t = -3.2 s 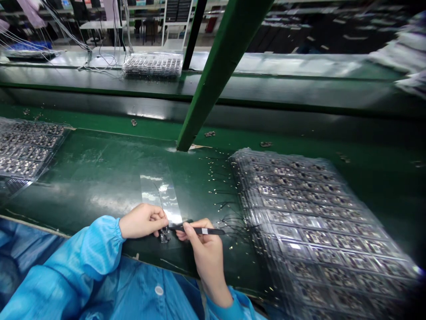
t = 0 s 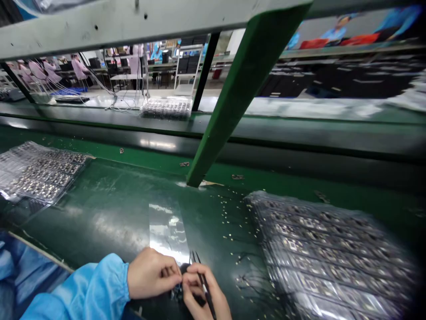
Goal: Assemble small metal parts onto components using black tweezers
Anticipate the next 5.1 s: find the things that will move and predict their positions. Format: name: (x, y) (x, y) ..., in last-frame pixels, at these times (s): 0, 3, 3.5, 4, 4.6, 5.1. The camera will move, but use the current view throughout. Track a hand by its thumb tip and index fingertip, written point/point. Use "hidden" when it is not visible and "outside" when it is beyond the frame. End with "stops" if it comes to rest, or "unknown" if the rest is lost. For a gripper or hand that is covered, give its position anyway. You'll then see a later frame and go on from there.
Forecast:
small black circuit component with wire: (178, 289) (137, 150) (132, 151) stops
small black circuit component with wire: (185, 164) (185, 164) (159, 152) (163, 159) (175, 273) (171, 272)
left hand: (177, 278)/(179, 281) (143, 158)/(141, 158) (158, 158)/(156, 154) (162, 161)/(163, 159) (180, 258)/(179, 253) (177, 261)/(177, 262)

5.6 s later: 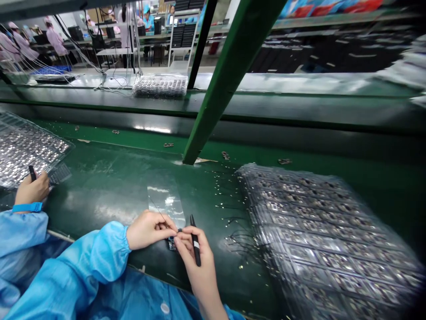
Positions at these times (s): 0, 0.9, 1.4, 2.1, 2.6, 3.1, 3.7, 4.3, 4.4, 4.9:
black tweezers: (195, 240) hidden hidden (202, 259) (193, 259) (191, 258) (190, 256) (203, 258) (209, 257) (206, 248)
small black circuit component with wire: (172, 242) (172, 246) (158, 245) (148, 260) (155, 268) (156, 267) (156, 266) (156, 269) (161, 260) (168, 249)
left hand: (176, 233)/(176, 233) (175, 236)/(176, 236) (161, 235)/(161, 232) (151, 250)/(151, 255) (160, 261)/(159, 266) (161, 259)/(158, 265) (160, 258)/(159, 264) (161, 258)/(159, 263) (165, 250)/(163, 254) (172, 239)/(170, 242)

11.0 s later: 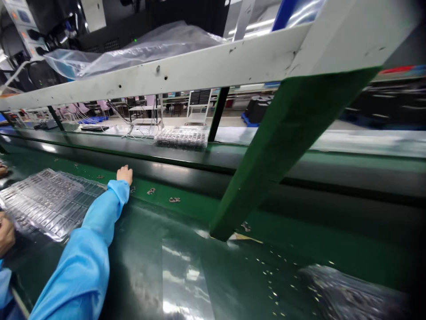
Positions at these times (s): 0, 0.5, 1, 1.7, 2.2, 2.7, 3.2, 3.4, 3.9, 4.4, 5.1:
small black circuit component with wire: (174, 199) (181, 236) outside outside outside outside outside outside outside outside outside
left hand: (136, 177)/(134, 173) (177, 203)/(175, 201) (203, 317)/(211, 307) outside outside outside outside outside outside outside outside

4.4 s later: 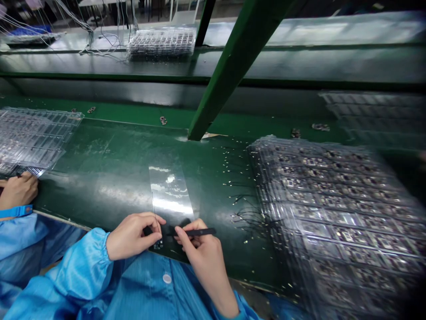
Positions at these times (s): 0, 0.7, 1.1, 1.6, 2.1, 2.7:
black tweezers: (192, 233) (210, 235) (217, 233) (212, 231) stops
small black circuit component with wire: (158, 243) (162, 242) (174, 231) stops
left hand: (158, 235)/(156, 240) (164, 232)/(162, 236) (179, 222)/(175, 223) stops
right hand: (177, 228)/(183, 234) (199, 226)/(200, 233) (202, 225)/(203, 230) (198, 223)/(201, 230) stops

